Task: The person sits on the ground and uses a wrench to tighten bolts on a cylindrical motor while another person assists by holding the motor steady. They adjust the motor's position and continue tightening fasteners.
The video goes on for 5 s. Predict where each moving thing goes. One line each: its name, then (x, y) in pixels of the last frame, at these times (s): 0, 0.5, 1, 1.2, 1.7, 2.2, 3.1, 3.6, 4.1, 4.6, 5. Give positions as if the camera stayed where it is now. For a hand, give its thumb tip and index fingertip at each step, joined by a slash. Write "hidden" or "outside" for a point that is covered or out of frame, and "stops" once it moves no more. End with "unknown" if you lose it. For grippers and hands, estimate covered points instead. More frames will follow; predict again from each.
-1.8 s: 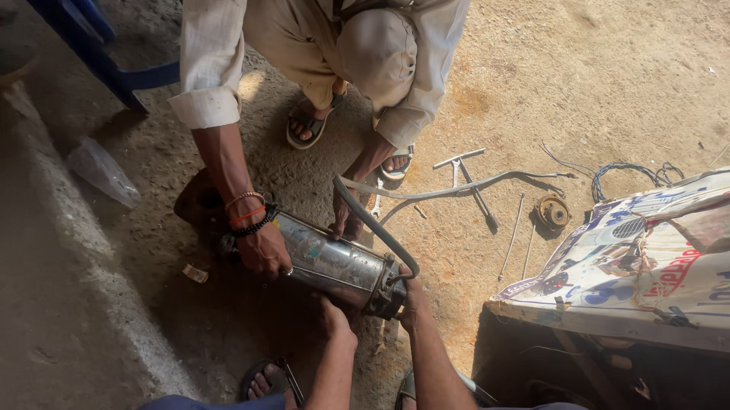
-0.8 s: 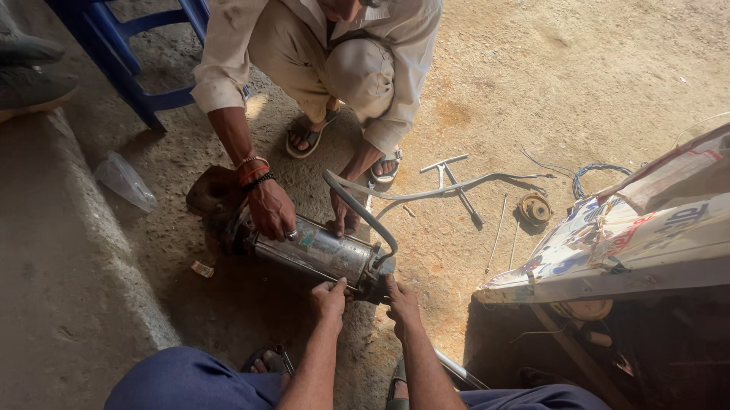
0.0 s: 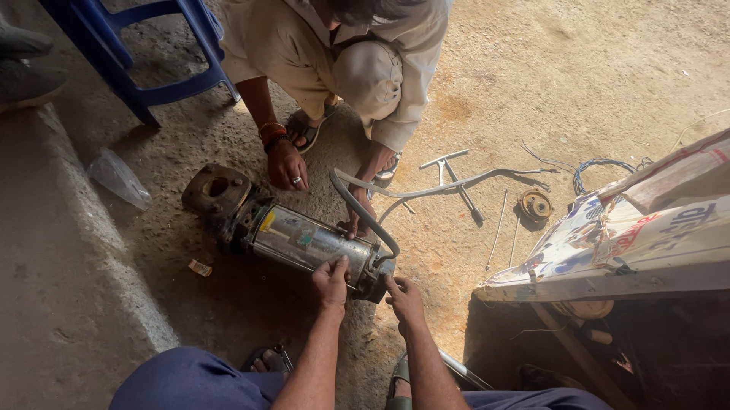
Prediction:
left hand: (348, 244)/(351, 251) (325, 256)/(328, 269) (332, 261)/(334, 268) (333, 265)/(336, 272) (357, 222)/(354, 225) (247, 279)/(242, 267) (266, 298)/(268, 298) (280, 316)/(286, 309) (289, 347)/(302, 333) (308, 327)/(307, 312) (243, 237)/(243, 226)
right hand: (382, 264)/(386, 269) (380, 273)/(381, 282) (380, 272)/(381, 276) (381, 274)/(382, 277) (374, 299)/(376, 300) (357, 330)/(361, 322) (408, 299)/(415, 296) (444, 259)/(463, 245) (301, 349)/(302, 345) (327, 314)/(323, 305) (379, 276)/(372, 279)

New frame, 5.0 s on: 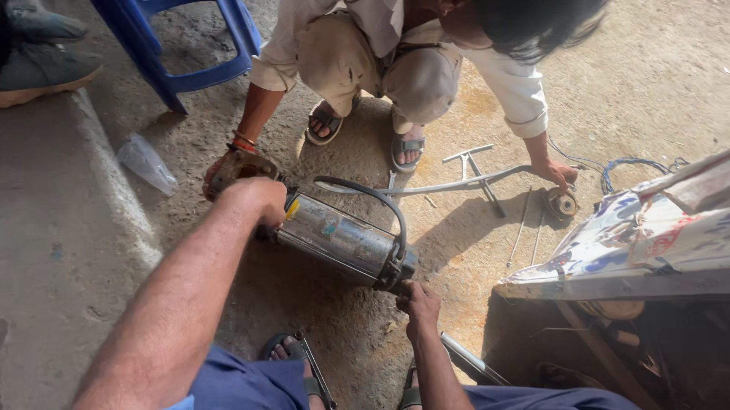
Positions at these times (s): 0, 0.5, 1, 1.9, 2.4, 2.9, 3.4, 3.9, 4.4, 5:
left hand: (271, 224)/(270, 214) (341, 247)/(343, 263) (347, 252)/(351, 264) (269, 216)/(264, 224) (273, 211)/(269, 218) (273, 214)/(270, 219) (274, 213)/(271, 220) (269, 215)/(255, 214) (284, 226)/(291, 238) (346, 247)/(348, 255)
right hand: (405, 269)/(398, 272) (396, 265)/(394, 264) (387, 265)/(387, 268) (364, 266)/(365, 255) (364, 264)/(365, 267) (364, 265)/(364, 264) (366, 264)/(365, 265) (361, 264)/(361, 264) (360, 264)/(363, 262) (391, 269)/(389, 276)

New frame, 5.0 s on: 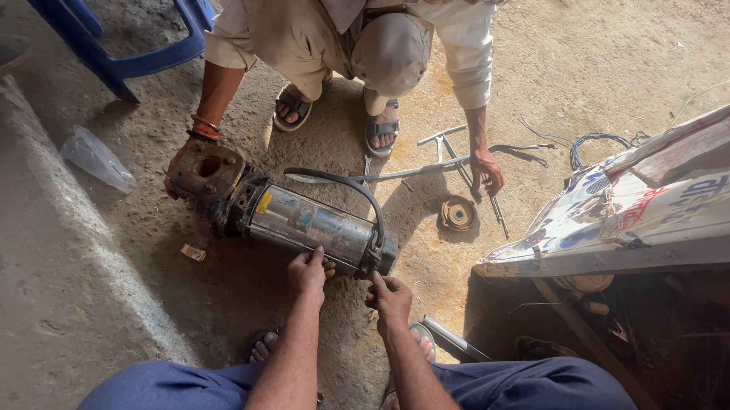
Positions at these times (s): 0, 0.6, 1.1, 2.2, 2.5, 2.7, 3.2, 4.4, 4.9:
left hand: (322, 238)/(325, 246) (325, 242)/(322, 248) (324, 242)/(321, 247) (333, 247)/(328, 251) stops
right hand: (369, 258)/(368, 264) (366, 257)/(367, 254) (366, 257)/(371, 250) (362, 258)/(360, 265) (363, 257)/(360, 265) (363, 261)/(361, 266) (364, 250)/(358, 267) (365, 262)/(365, 264) (366, 254)/(363, 262)

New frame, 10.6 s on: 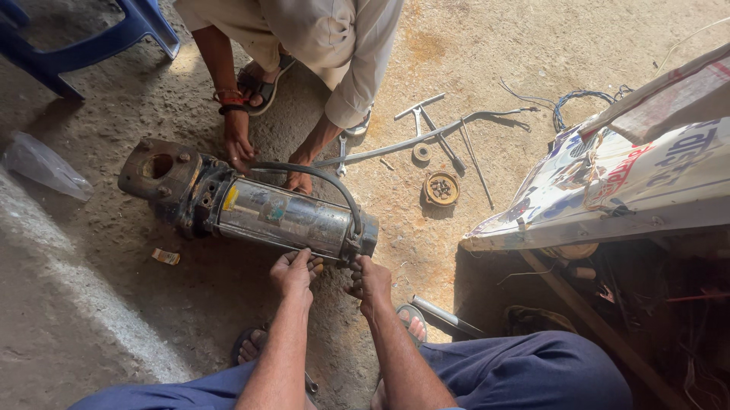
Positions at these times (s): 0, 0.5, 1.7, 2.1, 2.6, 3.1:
left hand: (311, 237)/(307, 240) (311, 236)/(307, 240) (393, 302)/(392, 298) (381, 239)/(376, 233) (265, 331)/(271, 279) (244, 323)/(248, 277)
right hand: (351, 241)/(345, 252) (340, 239)/(336, 248) (377, 283)/(384, 293) (381, 261)/(380, 270) (342, 185)/(347, 170) (336, 196)/(328, 162)

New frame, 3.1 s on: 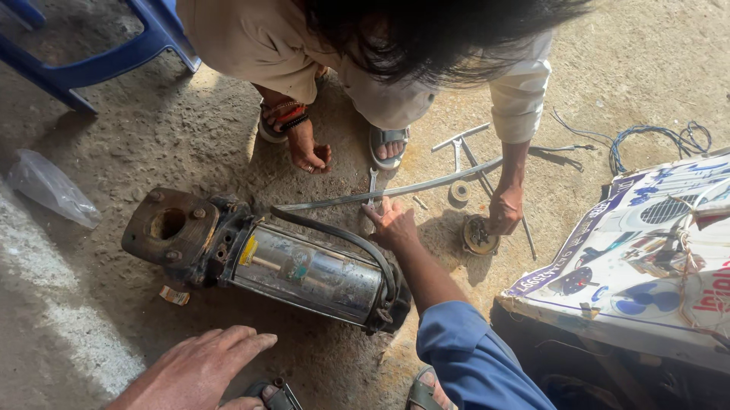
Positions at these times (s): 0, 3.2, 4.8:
left hand: (255, 405)/(262, 338) (321, 354)/(314, 308) (227, 310)/(217, 251)
right hand: (363, 237)/(357, 198) outside (463, 370)/(444, 368)

